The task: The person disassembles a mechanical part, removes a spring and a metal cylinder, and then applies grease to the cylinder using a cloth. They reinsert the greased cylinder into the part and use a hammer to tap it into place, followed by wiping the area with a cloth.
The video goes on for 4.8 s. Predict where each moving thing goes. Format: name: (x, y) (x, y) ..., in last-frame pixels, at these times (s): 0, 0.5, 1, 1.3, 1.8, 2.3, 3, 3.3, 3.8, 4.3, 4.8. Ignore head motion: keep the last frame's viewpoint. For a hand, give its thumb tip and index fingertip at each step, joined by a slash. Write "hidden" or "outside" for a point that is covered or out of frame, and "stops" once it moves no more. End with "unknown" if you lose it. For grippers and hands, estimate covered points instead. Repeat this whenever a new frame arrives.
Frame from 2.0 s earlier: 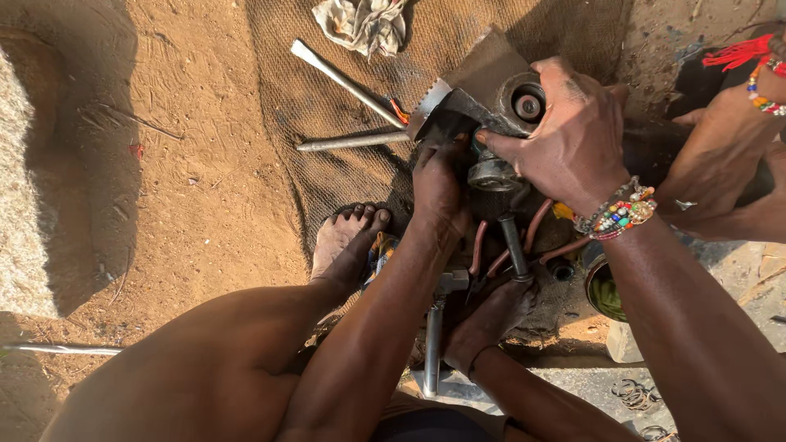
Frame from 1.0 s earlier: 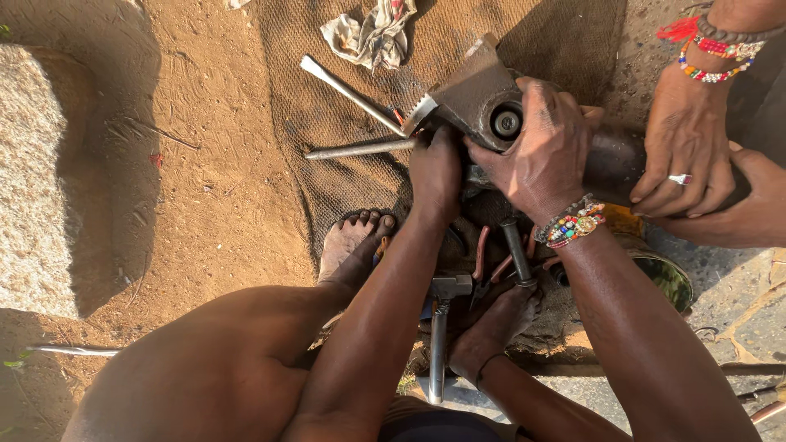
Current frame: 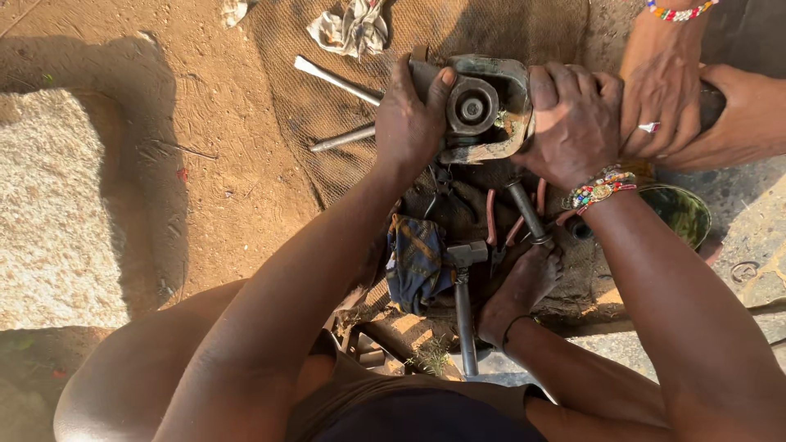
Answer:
drive shaft with universal joint yoke: (516, 110) (515, 118) (515, 124) (525, 129) (525, 143) (533, 153) stops
blue and orange cloth: (415, 262) (415, 262) (415, 262) (415, 262) (415, 272) (445, 249) (413, 258) (431, 267) (437, 254) (431, 254) (431, 254)
small metal cylinder (bearing cap): (578, 228) (578, 228) (578, 228) (578, 228) (578, 228) (578, 228) (578, 228) (578, 228) (584, 269) (525, 258) (509, 256)
left hand: (453, 75)/(406, 56) (443, 97)/(405, 88) (441, 139)/(424, 67) (456, 169)/(477, 88) (447, 179)/(474, 95) (430, 296)/(463, 250) (433, 234)/(429, 246) (433, 276)/(439, 252) (453, 278)/(461, 248) (507, 268)/(530, 241) (504, 253)/(510, 245)
right hand: (503, 149)/(537, 69) (508, 160)/(537, 84) (516, 157)/(543, 91) (516, 157)/(553, 86) (434, 247)/(456, 220) (486, 226)/(444, 223) (456, 269)/(469, 233) (555, 265)/(558, 270) (566, 262)/(576, 261) (516, 280)/(535, 243) (496, 271)/(522, 245)

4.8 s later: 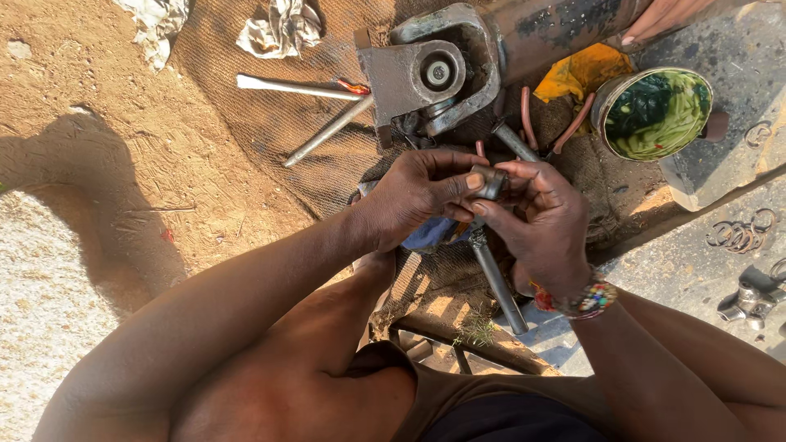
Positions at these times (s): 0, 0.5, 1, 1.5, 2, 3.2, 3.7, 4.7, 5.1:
small metal cylinder (bearing cap): (488, 183) (457, 164) (459, 182) (391, 152) (323, 139) (352, 110) (318, 123) stops
tin of green grease: (655, 113) (655, 113) (654, 106) (635, 112) stops
large pink-handled circlip pliers: (549, 138) (549, 138) (549, 138) (549, 138) (566, 156) (531, 144) (426, 50) (404, 43) (464, 85)
left hand: (480, 181)/(486, 172) (460, 185)/(452, 169) (451, 219)/(450, 198) (374, 179)/(380, 146) (294, 136)/(306, 126) (342, 117)/(358, 107) (356, 125)/(363, 118) stops
right hand: (480, 204)/(496, 166) (585, 163)/(601, 136) (606, 122)/(613, 105) (532, 188)/(535, 184) (520, 206)/(544, 183) (529, 153)/(537, 137) (480, 97)/(495, 80) (462, 71)/(473, 53) (549, 115)/(557, 96)

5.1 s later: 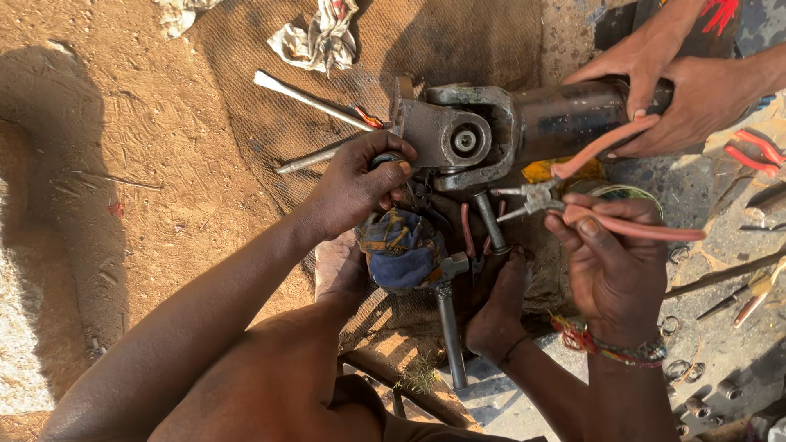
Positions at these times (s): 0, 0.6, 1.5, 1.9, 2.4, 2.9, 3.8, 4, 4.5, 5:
small metal cylinder (bearing cap): (388, 165) (385, 165) (388, 172) (383, 165) (382, 170) (380, 169) (381, 168) (380, 173) (378, 175) (381, 181)
large pink-handled circlip pliers: (562, 194) (491, 216) (491, 217) (485, 211) (487, 216) stops
left hand: (404, 165)/(411, 160) (401, 170)/(410, 165) (400, 175)/(407, 168) (397, 168)/(404, 163) (396, 167)/(405, 163) (395, 167)/(404, 165) (394, 169)/(402, 166) (394, 173)/(402, 168) (394, 174)/(401, 170) (393, 179)/(402, 171)
right hand: (587, 224)/(601, 211) (495, 242)/(494, 237) (517, 222)/(521, 213) (551, 236)/(544, 236) (541, 242)/(548, 227) (540, 236)/(540, 227) (501, 221)/(505, 186) (482, 200)/(479, 154) (481, 210)/(466, 147) (408, 274)/(422, 259)

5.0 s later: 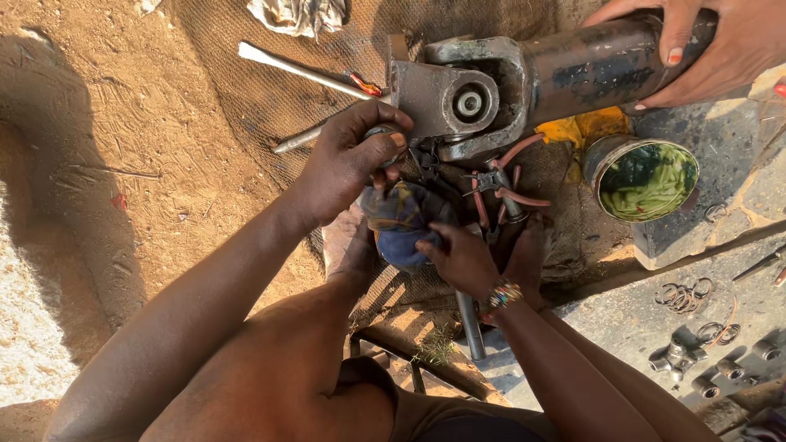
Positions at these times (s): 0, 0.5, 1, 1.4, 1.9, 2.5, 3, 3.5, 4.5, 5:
blue and orange cloth: (405, 225) (439, 220) stops
small metal cylinder (bearing cap): (384, 142) (423, 153) (444, 199) (459, 194) (456, 209) (452, 199) (449, 205) (455, 184) (471, 94) (484, 103)
left hand: (397, 139)/(407, 129) (418, 141)/(434, 129) (429, 207)/(450, 177) (445, 180)/(470, 174) (462, 177)/(458, 212) (452, 219)/(461, 183) (446, 181)/(457, 193) (450, 210)/(463, 169) (480, 123)/(486, 61) (474, 127)/(499, 77)
right hand: (421, 241)/(434, 225) (593, 203)/(606, 186) (573, 182)/(595, 170) (583, 189)/(634, 162) (485, 273)/(480, 209) (460, 270)/(455, 204) (496, 248)/(477, 205) (516, 247)/(467, 198) (528, 241)/(545, 192) (532, 233)/(550, 192)

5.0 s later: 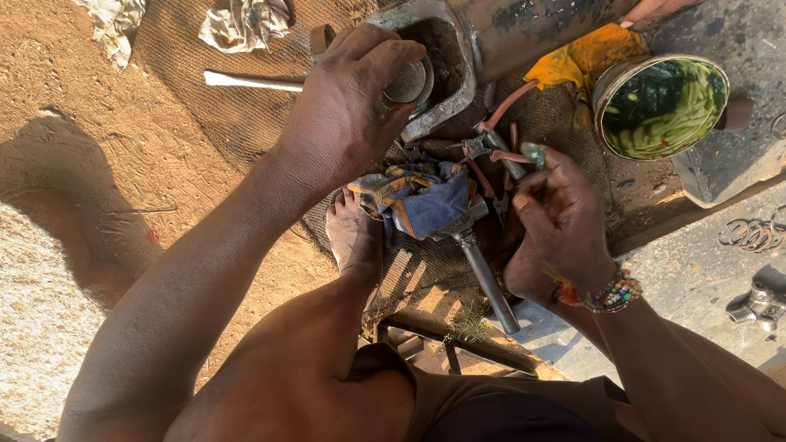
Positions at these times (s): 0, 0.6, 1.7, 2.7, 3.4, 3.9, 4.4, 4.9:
blue and orange cloth: (418, 196) (418, 196) (418, 196) (418, 196) (418, 196) (418, 196) (418, 196) (453, 187)
tin of green grease: (661, 107) (666, 105) (656, 116) (674, 104) (769, 72) (760, 68) (742, 34) (742, 34)
left hand: (410, 106)/(413, 48) (408, 107)/(416, 53) (462, 23)/(442, 4) (627, 125)/(598, 114) (718, 76)/(686, 94) (707, 72)/(680, 93) (540, 192)/(533, 178) (455, 209)/(434, 191)
right hand: (519, 197)/(529, 149) (644, 171)/(696, 129) (638, 173)/(710, 122) (660, 162)/(653, 136) (698, 155)/(753, 104) (710, 177)/(772, 118) (573, 200)/(560, 150) (459, 251)/(450, 205)

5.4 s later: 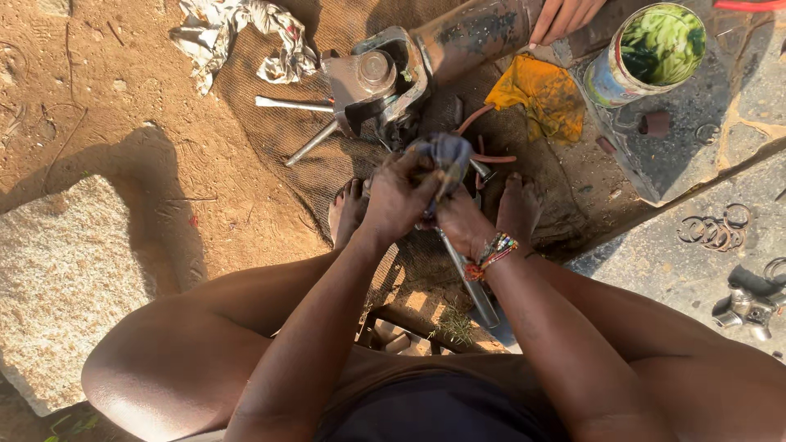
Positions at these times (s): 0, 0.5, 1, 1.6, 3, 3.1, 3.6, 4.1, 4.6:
drive shaft with universal joint yoke: (418, 59) (418, 59) (418, 59) (418, 59) (437, 43) stops
blue and orange cloth: (442, 166) (392, 166) (417, 175) (409, 189) (347, 162) stops
large pink-handled circlip pliers: (475, 142) (462, 129) (446, 147) (509, 89) (509, 89) (509, 89) hidden hidden hidden
steel-handled hammer: (470, 282) (470, 282) (470, 282) (470, 282) (346, 82) (338, 78) (333, 67) (334, 76) (355, 79)
left hand: (440, 174)/(427, 160) (365, 149)/(371, 162) (417, 152)/(420, 153) (410, 174)/(387, 178) (379, 98)/(360, 39) stops
right hand: (421, 191)/(415, 190) (465, 159)/(471, 140) (467, 165)/(455, 162) (487, 183)/(485, 167) (368, 86)/(383, 102) (364, 82)/(377, 97) (367, 64)/(376, 72) (363, 70)/(380, 94) (385, 64)/(398, 96)

